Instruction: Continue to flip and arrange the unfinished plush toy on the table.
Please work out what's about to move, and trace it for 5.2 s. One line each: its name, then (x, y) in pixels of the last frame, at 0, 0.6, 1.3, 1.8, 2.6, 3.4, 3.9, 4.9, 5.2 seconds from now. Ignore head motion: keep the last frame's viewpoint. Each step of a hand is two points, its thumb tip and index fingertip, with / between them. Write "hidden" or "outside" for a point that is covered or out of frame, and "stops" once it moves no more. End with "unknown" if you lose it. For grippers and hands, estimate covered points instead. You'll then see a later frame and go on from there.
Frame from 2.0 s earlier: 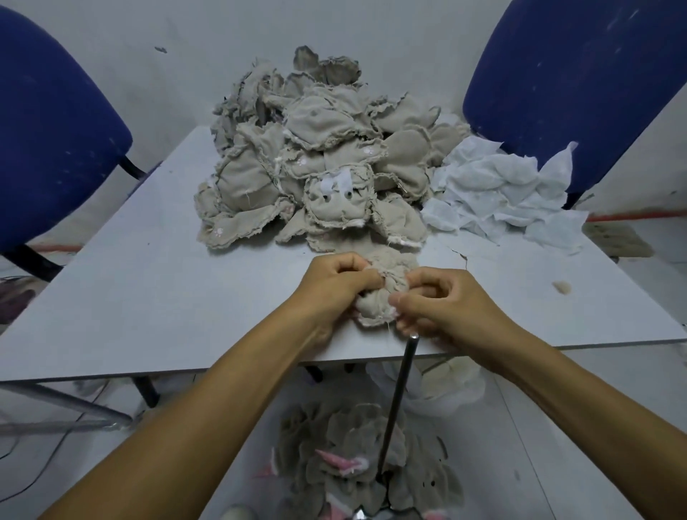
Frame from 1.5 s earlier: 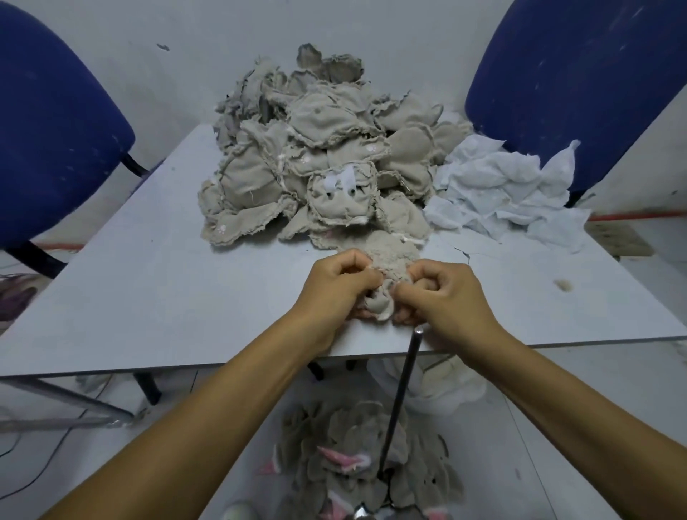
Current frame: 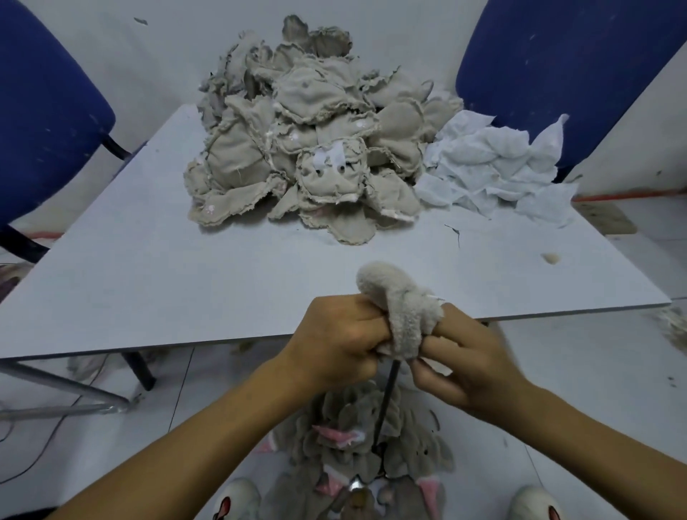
grey plush toy with pink hat: (404, 311) (398, 226) (401, 219) (385, 252) (381, 243) (370, 258) (368, 225) (378, 288) (384, 290)
left hand: (369, 332)/(385, 338) (395, 289)/(384, 255) (406, 246)/(395, 246) (377, 268)/(373, 265) (371, 256)/(359, 265) (379, 266)/(373, 280) (338, 250)/(366, 252) (397, 253)/(403, 236) (381, 229)/(378, 230)
right hand: (409, 342)/(423, 352) (411, 266)/(421, 256) (406, 243)/(411, 254) (395, 265)/(394, 274) (383, 264)/(403, 282) (395, 247)/(388, 241) (418, 223)/(414, 229) (411, 285)/(395, 282) (408, 239)/(411, 242)

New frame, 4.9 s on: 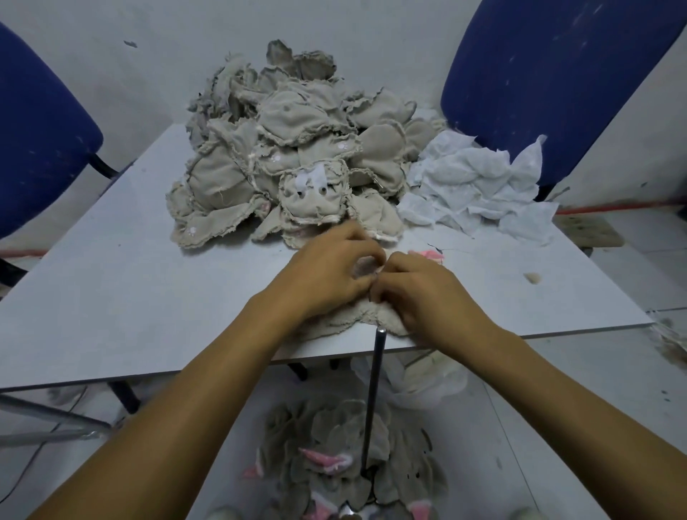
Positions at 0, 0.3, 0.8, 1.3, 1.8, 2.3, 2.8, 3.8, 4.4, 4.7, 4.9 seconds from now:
grey plush toy with pink hat: (360, 311) (365, 313) (390, 307) (371, 294) (362, 322) (388, 328) (392, 335) (392, 351) (383, 352) stops
left hand: (377, 275)/(385, 258) (362, 251)/(358, 252) (374, 263)/(378, 238) (361, 294)/(355, 284) (375, 334)/(368, 290) (388, 356)/(368, 318) (379, 355)/(353, 332) (383, 387)/(384, 346) (386, 380)/(374, 350) (389, 357)/(404, 320) (380, 381)/(379, 360)
right hand: (393, 307)/(377, 305) (388, 262)/(392, 264) (385, 261)/(384, 258) (399, 285)/(400, 286) (385, 337)/(381, 325) (398, 350)/(401, 301) (406, 326)/(414, 306) (383, 373)/(400, 348) (384, 354)/(412, 355) (407, 338)/(409, 345) (415, 362)/(418, 373)

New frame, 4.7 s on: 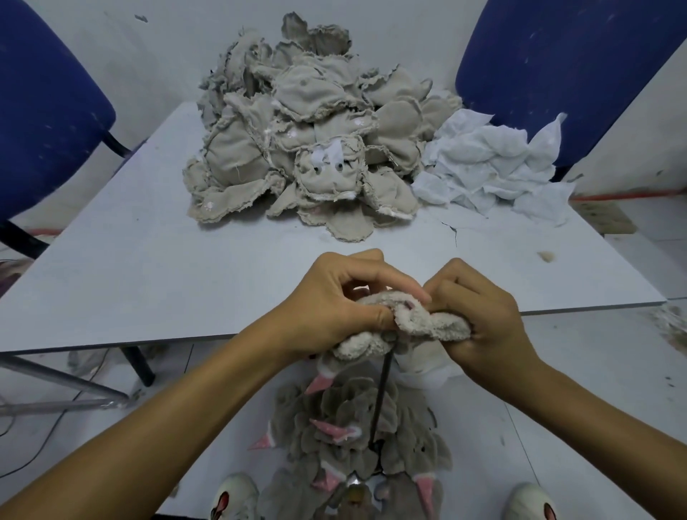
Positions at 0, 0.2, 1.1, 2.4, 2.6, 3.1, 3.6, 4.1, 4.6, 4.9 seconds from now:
grey plush toy with pink hat: (399, 324) (398, 327) (399, 324) (400, 333) (391, 336) (396, 333) (393, 333) (383, 310) (385, 333) (389, 328)
left hand: (409, 322)/(424, 287) (397, 349)/(396, 329) (384, 371)/(387, 331) (393, 324)/(387, 299) (393, 332)/(382, 311) (370, 355)/(371, 324) (372, 342)/(361, 319) (372, 317)/(374, 290) (343, 339)/(346, 333) (375, 353)/(384, 328)
right hand: (422, 310)/(426, 315) (430, 334)/(434, 342) (373, 337)/(381, 318) (397, 333)/(429, 329) (396, 345)/(421, 328) (372, 345)/(386, 320) (390, 335)/(408, 311) (403, 325)/(407, 276) (393, 343)/(394, 316) (394, 342)/(397, 326)

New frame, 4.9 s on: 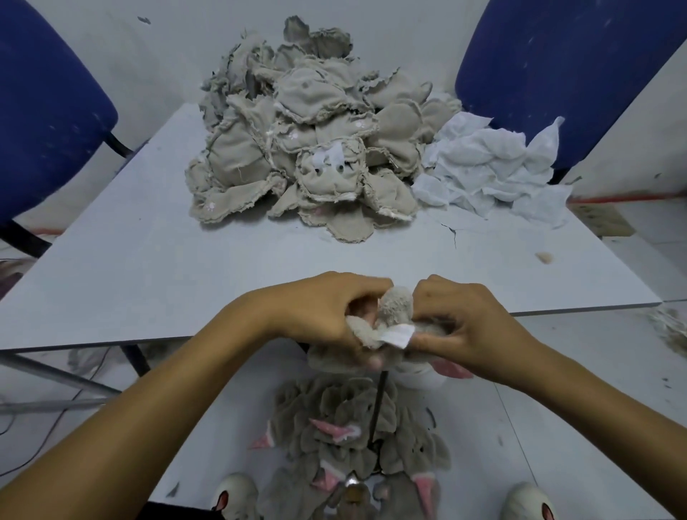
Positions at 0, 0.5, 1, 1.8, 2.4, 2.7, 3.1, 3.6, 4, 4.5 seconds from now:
grey plush toy with pink hat: (389, 327) (353, 277) (360, 289) (383, 259) (386, 265) (377, 279) (358, 284) (348, 284) (347, 284) (343, 286)
small white fabric pouch: (432, 190) (432, 190) (432, 190) (434, 184) (441, 196) (409, 208) (384, 243) (368, 236) (370, 246) (369, 251)
left hand: (375, 352)/(384, 327) (357, 217)/(359, 207) (356, 261)/(368, 258) (381, 237)/(378, 235) (379, 227)/(383, 221) (382, 240)/(386, 217) (362, 236)/(364, 221) (355, 238)/(360, 229) (352, 235)/(352, 227) (348, 237)/(353, 229)
right hand: (394, 341)/(396, 325) (418, 212)/(421, 183) (395, 251)/(390, 214) (432, 216)/(443, 174) (446, 190)/(453, 198) (395, 222)/(401, 190) (383, 262)/(378, 243) (380, 264)/(361, 251) (364, 263)/(355, 235) (364, 270)/(363, 236)

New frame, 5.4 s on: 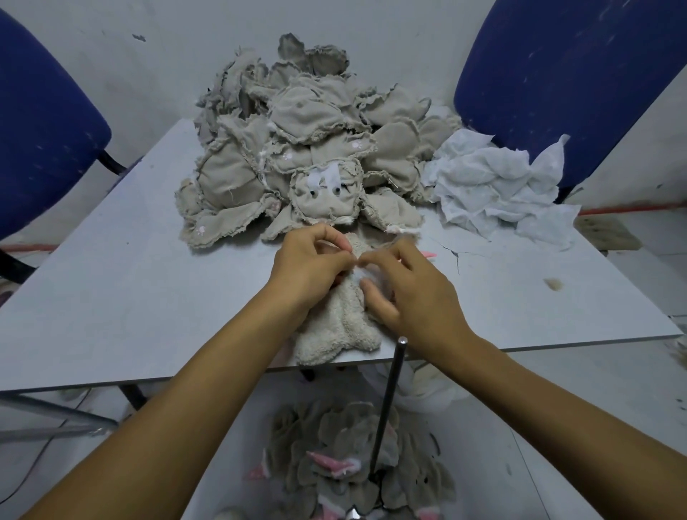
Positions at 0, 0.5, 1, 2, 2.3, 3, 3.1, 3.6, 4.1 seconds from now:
grey plush toy with pink hat: (343, 313) (344, 312) (345, 311) (363, 280) (365, 290) (368, 287) (365, 286) (368, 287) (370, 284)
left hand: (351, 261)/(351, 252) (355, 261)/(358, 253) (353, 251)/(351, 247) (355, 251)/(358, 212) (360, 267)/(371, 221) (368, 273)/(386, 233) (354, 263)/(368, 225) (359, 268)/(367, 229) (367, 259)/(363, 233)
right hand: (363, 279)/(360, 261) (366, 283)/(365, 266) (371, 278)/(355, 252) (372, 275)/(374, 224) (377, 273)/(379, 206) (364, 249)/(371, 228) (365, 248)/(367, 243) (360, 239)/(365, 231) (369, 222)/(369, 223)

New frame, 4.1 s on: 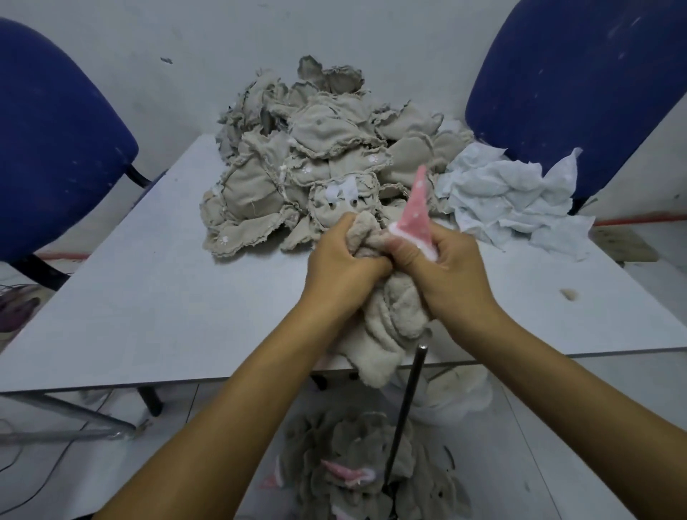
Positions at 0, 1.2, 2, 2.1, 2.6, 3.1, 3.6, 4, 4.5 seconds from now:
grey plush toy with pink hat: (389, 292) (398, 244) (412, 231) (419, 248) (421, 248) (409, 259) (417, 239) (392, 342) hidden
small white fabric pouch: hidden (397, 256) (412, 248) (400, 250) (411, 244) hidden hidden hidden hidden
inside-out grey plush toy: (405, 218) (405, 218) (405, 218) (405, 218) (405, 218) (405, 218) (405, 218) (405, 218) (391, 223)
left hand: (385, 268)/(382, 243) (371, 209)/(374, 210) (395, 219)/(389, 186) (424, 266)/(394, 193) (410, 253)/(413, 218) (398, 240)/(390, 180) (399, 214)/(394, 194) (377, 213)/(374, 237) (361, 268)/(369, 257)
right hand: (388, 233)/(388, 234) (411, 207)/(408, 188) (431, 189)/(421, 168) (408, 195)/(408, 170) (425, 196)/(425, 166) (419, 217)/(398, 189) (423, 186)/(425, 163) (440, 170)/(413, 212) (408, 230)/(411, 224)

